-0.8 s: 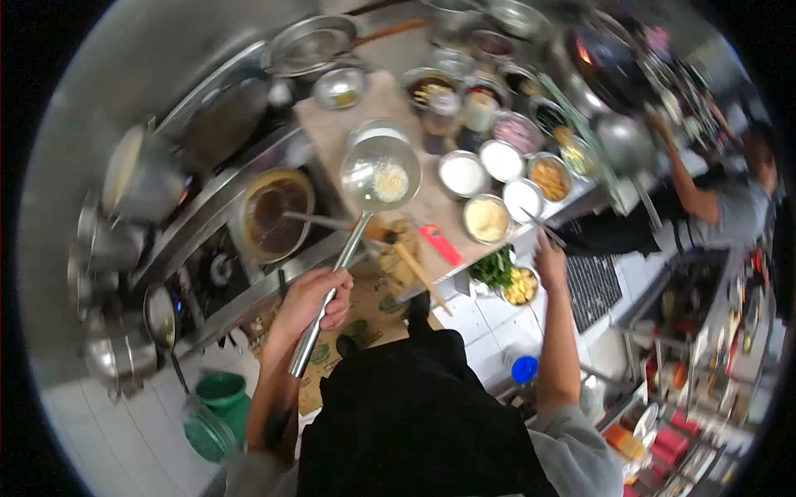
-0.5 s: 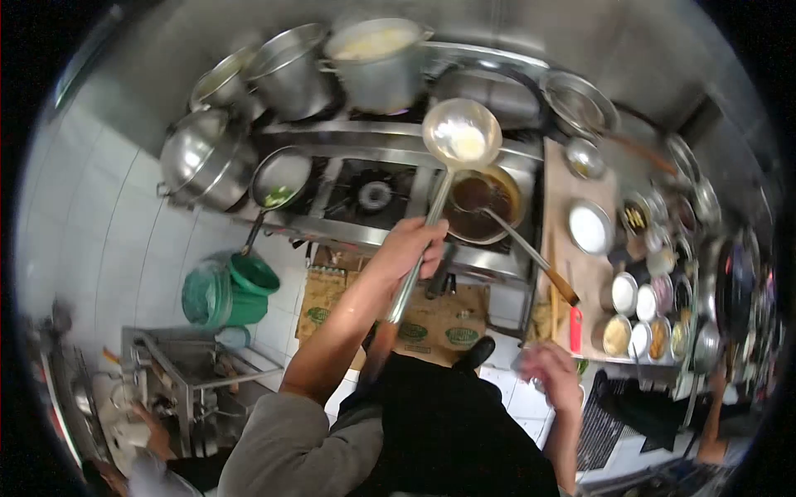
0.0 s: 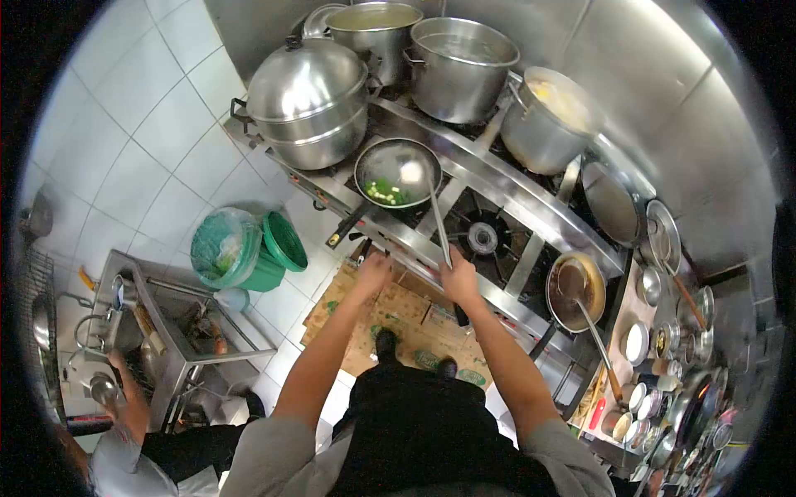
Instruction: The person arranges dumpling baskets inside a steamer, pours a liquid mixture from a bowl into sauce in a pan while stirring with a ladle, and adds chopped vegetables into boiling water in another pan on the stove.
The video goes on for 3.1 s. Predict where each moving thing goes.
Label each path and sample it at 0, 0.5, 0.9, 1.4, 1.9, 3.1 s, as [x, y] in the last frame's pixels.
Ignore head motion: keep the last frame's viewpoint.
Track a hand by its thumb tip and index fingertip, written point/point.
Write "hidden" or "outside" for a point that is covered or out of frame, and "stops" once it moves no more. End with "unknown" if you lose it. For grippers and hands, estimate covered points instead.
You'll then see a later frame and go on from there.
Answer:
long-handled steel ladle: [435, 209] [409, 198] [434, 169] [402, 194] [423, 121] [654, 313]
left hand: [390, 261]/[389, 270] [328, 401]/[324, 409] [332, 325]/[331, 331] [292, 319]/[287, 323] [302, 299]/[297, 301] [517, 329]/[508, 338]
right hand: [444, 262]/[449, 245] [430, 224]/[435, 230] [448, 212]/[451, 206] [412, 246]/[421, 228] [408, 230]/[432, 198] [635, 351]/[647, 341]

